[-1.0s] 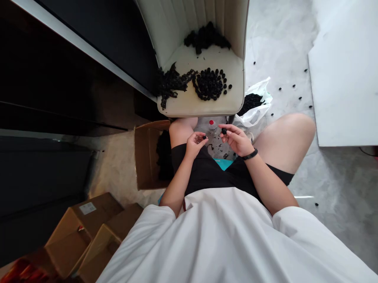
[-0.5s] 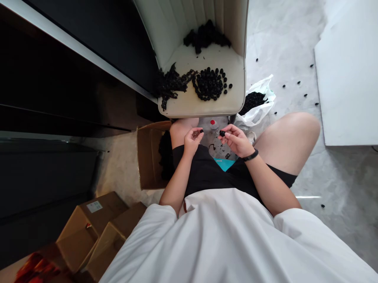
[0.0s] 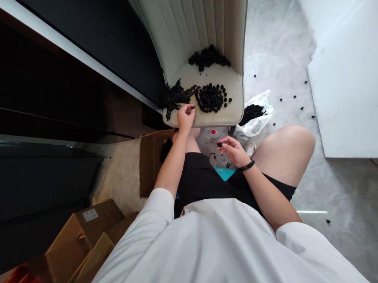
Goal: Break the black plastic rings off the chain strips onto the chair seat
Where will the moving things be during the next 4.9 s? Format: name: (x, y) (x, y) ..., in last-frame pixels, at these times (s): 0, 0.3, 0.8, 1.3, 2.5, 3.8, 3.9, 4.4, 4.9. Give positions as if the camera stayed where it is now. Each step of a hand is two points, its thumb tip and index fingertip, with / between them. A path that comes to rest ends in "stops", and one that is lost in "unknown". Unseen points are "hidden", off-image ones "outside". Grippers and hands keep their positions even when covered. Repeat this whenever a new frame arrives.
small black plastic scrap: (193, 108) (196, 91) hidden hidden hidden hidden hidden hidden hidden
black plastic ring piece: (220, 145) (218, 145) (219, 144) (209, 145) (207, 159) (204, 159) (205, 159) (208, 160) (209, 159)
left hand: (194, 109)/(194, 106) (195, 96)/(196, 91) (193, 99)/(194, 96) (205, 150)/(206, 146) (208, 163)/(204, 168) (204, 161)/(206, 167) (205, 162)/(206, 167) (210, 163)/(211, 163) (210, 163)/(211, 155)
right hand: (222, 145)/(220, 143) (221, 145)/(219, 144) (220, 144)/(219, 144) (211, 146)/(214, 146) (209, 164)/(213, 168) (204, 161)/(210, 163) (205, 160)/(211, 164) (209, 159)/(213, 164) (211, 157)/(212, 161)

